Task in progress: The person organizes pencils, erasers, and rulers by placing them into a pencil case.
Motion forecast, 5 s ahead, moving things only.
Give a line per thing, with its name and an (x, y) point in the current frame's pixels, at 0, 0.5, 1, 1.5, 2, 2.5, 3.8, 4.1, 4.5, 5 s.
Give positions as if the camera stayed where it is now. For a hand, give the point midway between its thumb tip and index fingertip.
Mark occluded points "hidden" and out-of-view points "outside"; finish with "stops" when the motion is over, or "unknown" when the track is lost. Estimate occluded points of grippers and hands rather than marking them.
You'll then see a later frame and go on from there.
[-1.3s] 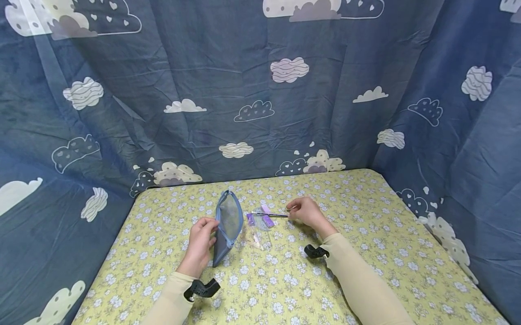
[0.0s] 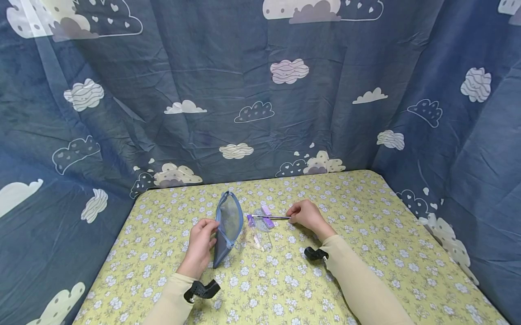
dark blue pencil: (273, 217) (273, 216) (277, 214) (278, 210) (279, 210) (273, 211) (251, 221) (248, 220) (245, 218) (239, 218)
right hand: (295, 217) (296, 217) (296, 216) (297, 215) (294, 215) (287, 217) (263, 221) (259, 221) (256, 218) (248, 216)

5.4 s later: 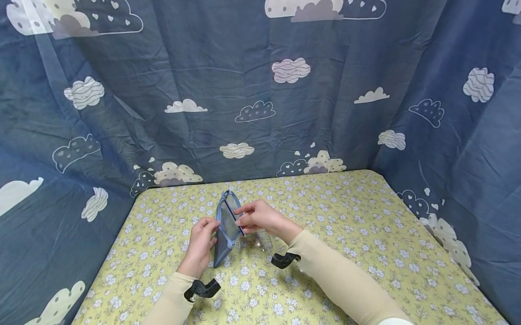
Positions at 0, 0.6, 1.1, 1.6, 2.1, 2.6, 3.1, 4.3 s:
right hand: (243, 217) (239, 218) (238, 219) (236, 220) (245, 206) (258, 196) (270, 199) (276, 214)

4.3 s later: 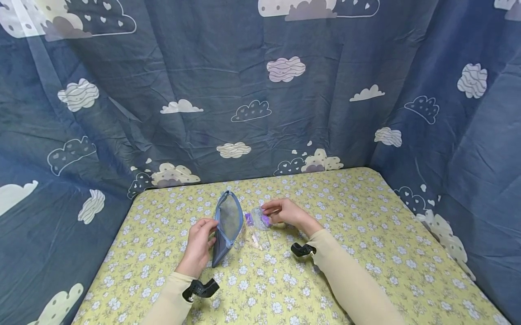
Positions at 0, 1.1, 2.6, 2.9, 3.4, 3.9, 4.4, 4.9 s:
purple eraser: (266, 220) (267, 222) (267, 223) (267, 221) (268, 215) (267, 211) (265, 208) (262, 205)

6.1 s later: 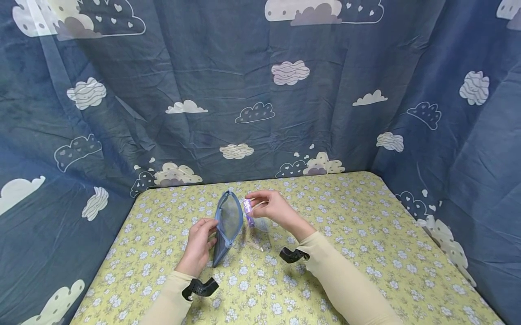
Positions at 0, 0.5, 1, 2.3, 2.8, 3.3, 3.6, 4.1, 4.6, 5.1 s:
purple eraser: (247, 206) (241, 209) (236, 213) hidden hidden hidden hidden hidden hidden hidden
right hand: (257, 205) (250, 207) (244, 213) (240, 214) (246, 207) (252, 199) (257, 194) (264, 192) (270, 195) (272, 201)

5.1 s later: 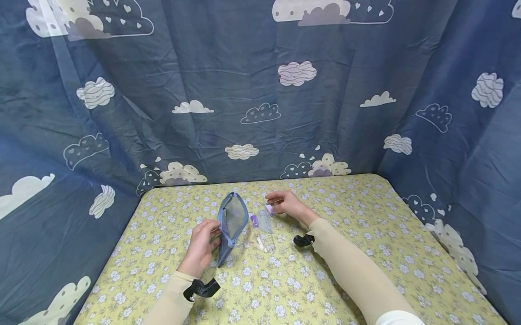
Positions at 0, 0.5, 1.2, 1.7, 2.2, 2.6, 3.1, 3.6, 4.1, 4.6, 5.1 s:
pale pink eraser: (269, 209) (270, 209) (271, 209) (273, 205) (273, 202) (273, 200) (273, 200) (276, 201) (280, 196) (276, 197) (273, 199)
right hand: (276, 202) (277, 208) (276, 209) (278, 206) (278, 203) (279, 201) (280, 200) (283, 200) (287, 196) (284, 197) (280, 198)

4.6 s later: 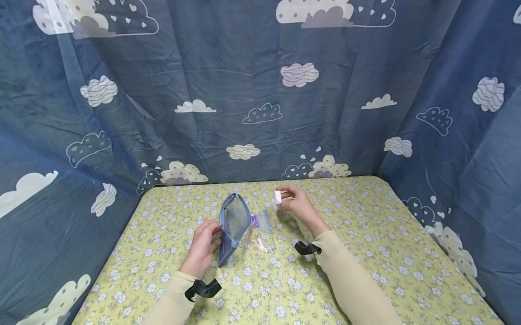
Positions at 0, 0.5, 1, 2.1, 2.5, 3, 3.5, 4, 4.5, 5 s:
pale pink eraser: (278, 197) (275, 199) (269, 199) (248, 204) (242, 208) (238, 213) (237, 215) (231, 226) stops
right hand: (285, 197) (282, 199) (276, 198) (255, 204) (249, 208) (246, 212) (245, 214) (244, 210) (247, 207) (252, 202)

